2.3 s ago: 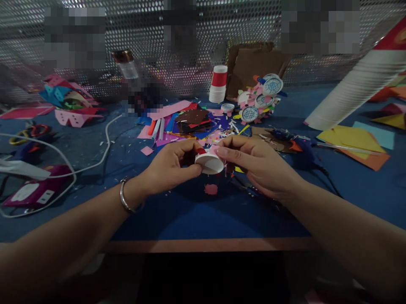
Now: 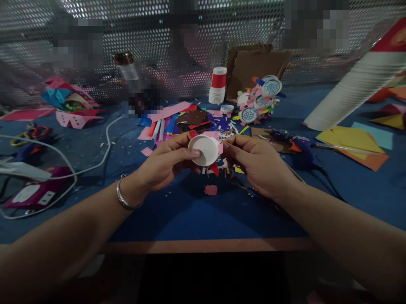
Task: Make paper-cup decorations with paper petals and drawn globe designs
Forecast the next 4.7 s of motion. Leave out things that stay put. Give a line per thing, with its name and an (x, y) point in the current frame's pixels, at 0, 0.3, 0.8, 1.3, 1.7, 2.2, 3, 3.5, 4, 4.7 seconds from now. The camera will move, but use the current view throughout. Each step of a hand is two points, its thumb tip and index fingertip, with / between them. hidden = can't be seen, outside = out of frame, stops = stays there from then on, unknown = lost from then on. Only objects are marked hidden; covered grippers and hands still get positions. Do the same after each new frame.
white paper cup base with petals: (204, 150) (195, 143) (193, 161) (187, 159) hidden hidden (187, 158) (196, 155) (208, 158) (206, 146)
left hand: (204, 154)/(202, 147) (198, 145)/(196, 145) (195, 164)/(195, 151) (190, 149)/(188, 137) (213, 152)/(213, 148) (215, 159)/(212, 163) (179, 154)/(172, 157) (193, 144)/(188, 148) (207, 154)/(201, 145) (206, 147)/(201, 143)
right hand: (215, 144)/(218, 153) (219, 139)/(222, 148) (228, 133)/(224, 141) (226, 135)/(221, 142) (215, 150)/(206, 149) (219, 142)/(213, 148) (221, 140)/(216, 148) (217, 141)/(216, 146) (209, 151)/(213, 157) (212, 151)/(215, 157)

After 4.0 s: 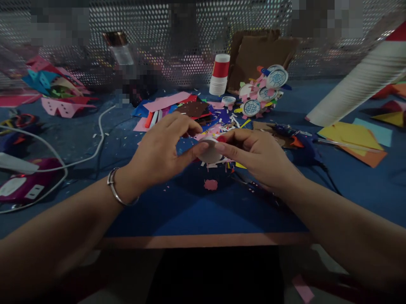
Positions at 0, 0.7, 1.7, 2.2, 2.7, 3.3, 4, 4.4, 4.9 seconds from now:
white paper cup base with petals: (210, 151) (208, 139) (210, 132) (201, 123) (205, 136) (201, 132) (203, 138) (207, 140) (210, 143)
blue hot glue gun: (304, 147) (304, 147) (304, 147) (304, 147) (304, 147) (304, 147) (304, 147) (303, 139) (308, 128)
left hand: (209, 147)/(201, 137) (208, 139)/(202, 135) (212, 138)/(207, 136) (202, 124)/(196, 124) (208, 134)/(199, 136) (202, 129)/(197, 131) (202, 143)/(199, 134) (206, 144)/(203, 135) (206, 147)/(206, 137)
right hand: (212, 144)/(215, 151) (215, 143)/(217, 151) (217, 140)/(218, 146) (219, 136)/(220, 142) (241, 130)/(239, 133) (265, 128)/(263, 128) (293, 133)/(295, 134) (287, 142)/(308, 139) (296, 136)/(316, 127)

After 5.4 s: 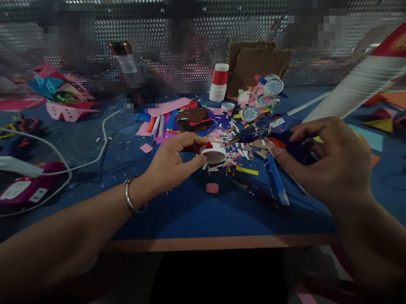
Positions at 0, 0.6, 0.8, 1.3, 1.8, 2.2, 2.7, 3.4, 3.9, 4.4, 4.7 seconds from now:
white paper cup base with petals: (214, 154) (214, 157) (214, 157) (213, 158) (214, 157) (212, 148) (211, 147) (212, 149) (211, 148) (205, 138) (197, 130)
blue hot glue gun: (273, 131) (273, 131) (272, 130) (270, 132) (273, 130) (283, 124) (281, 125) (277, 128) (278, 127) (299, 123) (297, 135)
left hand: (206, 157)/(209, 146) (207, 158)/(208, 150) (207, 158)/(208, 149) (207, 159)/(209, 150) (208, 158)/(211, 151) (208, 154)/(205, 144) (209, 155)/(203, 143) (208, 156)/(204, 144) (209, 157)/(204, 146) (206, 142)/(196, 138) (198, 136)/(187, 132)
right hand: (272, 148)/(293, 142) (272, 151)/(293, 149) (272, 150)/(294, 151) (272, 149)/(296, 154) (275, 149)/(295, 154) (278, 147)/(301, 149) (275, 147)/(299, 151) (279, 147)/(301, 154) (278, 145)/(301, 154) (293, 139)/(312, 140) (290, 145)/(305, 143)

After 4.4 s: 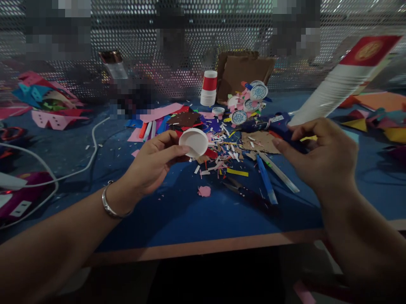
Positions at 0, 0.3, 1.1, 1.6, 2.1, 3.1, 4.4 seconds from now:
white paper cup base with petals: (193, 143) (186, 136) (187, 138) (187, 139) (186, 138) (189, 140) (198, 167)
blue hot glue gun: (279, 127) (281, 137) (281, 140) (282, 147) stops
pink paper petal: (204, 191) (204, 191) (204, 191) (204, 191) (204, 193) (205, 187) (211, 174)
left hand: (194, 147)/(186, 143) (186, 141)/(177, 137) (188, 143)/(178, 137) (185, 145)/(177, 139) (183, 144)/(178, 137) (188, 145)/(181, 139) (193, 163)/(196, 163)
right hand: (277, 140)/(294, 141) (276, 146)/(289, 144) (274, 145)/(288, 144) (218, 185)/(220, 182) (201, 195)/(204, 192) (205, 185)/(207, 188) (209, 182)/(217, 181)

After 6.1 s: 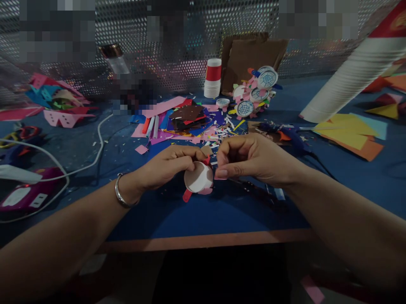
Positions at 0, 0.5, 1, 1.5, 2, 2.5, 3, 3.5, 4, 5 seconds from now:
white paper cup base with petals: (199, 177) (200, 179) (200, 179) (200, 179) (200, 180) (200, 179) (199, 177) (198, 178) (198, 174) (199, 157)
pink paper petal: (206, 191) (209, 192) (209, 193) (209, 193) (209, 193) (209, 192) (208, 189) (207, 189) (208, 184) (211, 161)
pink paper petal: (219, 177) (215, 178) (216, 179) (215, 179) (216, 179) (216, 176) (212, 173) (210, 174) (208, 169) (205, 146)
left hand: (194, 170)/(199, 171) (197, 173)/(202, 173) (195, 172)/(204, 173) (195, 172)/(202, 170) (195, 173)/(202, 173) (194, 172)/(201, 172) (194, 172)/(205, 170) (194, 171)/(202, 171) (193, 169)/(200, 166) (195, 158)/(196, 152)
right hand: (213, 184)/(223, 170) (210, 190)/(217, 172) (213, 188)/(216, 173) (213, 187)/(217, 174) (212, 186)/(219, 176) (210, 179)/(217, 172) (209, 181)/(218, 169) (210, 174)/(211, 175) (214, 164)/(206, 166) (223, 158)/(210, 159)

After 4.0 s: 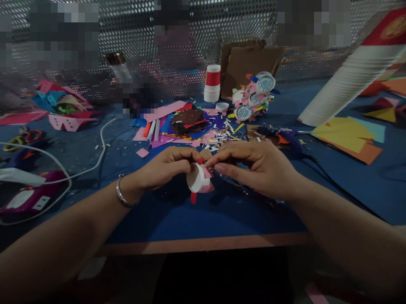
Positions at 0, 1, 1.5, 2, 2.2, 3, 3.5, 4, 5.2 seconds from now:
white paper cup base with petals: (197, 177) (198, 160) (195, 155) (199, 160) (199, 161) (201, 164) (192, 164) (188, 166) (192, 170)
pink paper petal: (207, 187) (211, 165) (211, 164) (212, 163) (211, 164) (212, 169) (204, 172) (197, 177) (204, 180)
pink paper petal: (207, 172) (205, 150) (200, 143) (205, 147) (206, 150) (209, 156) (204, 156) (202, 161) (205, 165)
left hand: (192, 172)/(200, 170) (195, 161)/(196, 156) (191, 156)/(190, 151) (193, 161)/(195, 155) (193, 163)/(193, 158) (195, 164)/(197, 158) (186, 161)/(192, 158) (186, 162)/(192, 156) (190, 165)/(195, 162)
right hand: (212, 168)/(206, 169) (221, 162)/(209, 162) (220, 165)/(204, 157) (221, 162)/(208, 154) (220, 163)/(206, 157) (222, 159)/(209, 154) (229, 151)/(217, 139) (242, 133)/(242, 134) (220, 164)/(209, 157)

